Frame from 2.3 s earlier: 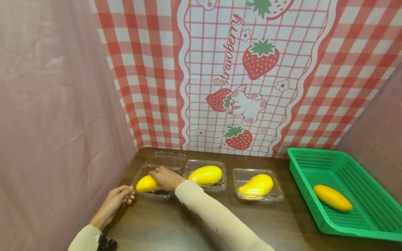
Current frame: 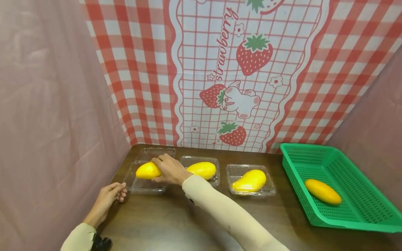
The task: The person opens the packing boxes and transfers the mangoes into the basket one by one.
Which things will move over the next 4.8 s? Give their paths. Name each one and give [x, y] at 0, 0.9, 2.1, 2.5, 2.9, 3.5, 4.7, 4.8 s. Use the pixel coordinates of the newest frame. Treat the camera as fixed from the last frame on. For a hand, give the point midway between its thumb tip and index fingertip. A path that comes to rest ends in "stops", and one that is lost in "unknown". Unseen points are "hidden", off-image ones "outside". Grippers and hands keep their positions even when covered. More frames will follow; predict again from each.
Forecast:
yellow mango: [149, 170] [155, 165] [177, 159] [187, 157] [196, 156] [210, 155] [230, 156] [233, 156]
right hand: [157, 170] [163, 166] [184, 160] [193, 158] [202, 157] [216, 156] [236, 157] [238, 157]

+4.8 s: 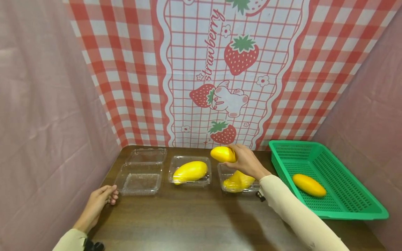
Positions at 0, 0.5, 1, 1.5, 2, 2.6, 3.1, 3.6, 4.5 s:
yellow mango: [224, 154] [234, 154] [243, 154] [249, 152] [257, 152] [267, 150] [274, 151] [285, 152] [303, 158]
right hand: [229, 155] [239, 155] [248, 155] [255, 153] [262, 153] [270, 151] [278, 152] [288, 153] [307, 159]

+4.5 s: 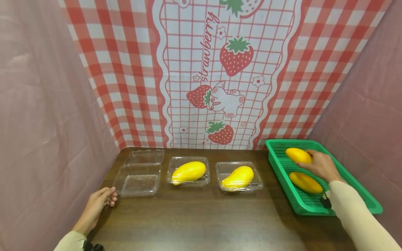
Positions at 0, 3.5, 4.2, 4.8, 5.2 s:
yellow mango: [299, 156] [313, 173] stops
left hand: [121, 189] [120, 188] [120, 188] [124, 191] [136, 198]
right hand: [303, 157] [317, 176] [302, 160] [278, 156] [263, 157]

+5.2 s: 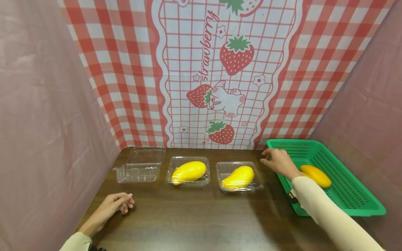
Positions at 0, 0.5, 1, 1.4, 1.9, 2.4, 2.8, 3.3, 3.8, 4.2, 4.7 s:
left hand: [136, 198] [150, 196] [160, 196] [167, 195] [169, 190] [170, 187] [172, 185] stops
right hand: [264, 158] [245, 161] [224, 167] [210, 171] [192, 176] [180, 178] [173, 179] stops

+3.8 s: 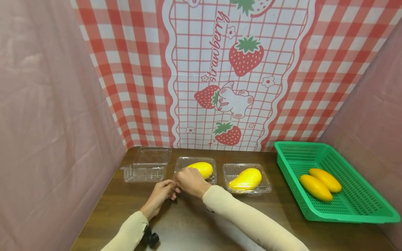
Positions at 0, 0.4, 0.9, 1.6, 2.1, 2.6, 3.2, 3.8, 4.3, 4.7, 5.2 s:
right hand: [182, 180] [182, 182] [181, 181] [182, 180] [182, 180] [186, 179] [200, 179] [209, 179] [208, 176] [208, 176] [207, 169]

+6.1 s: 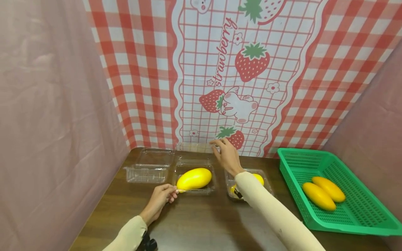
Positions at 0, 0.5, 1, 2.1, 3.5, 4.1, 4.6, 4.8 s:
right hand: [215, 145] [217, 145] [217, 158] [214, 161] [202, 178] stops

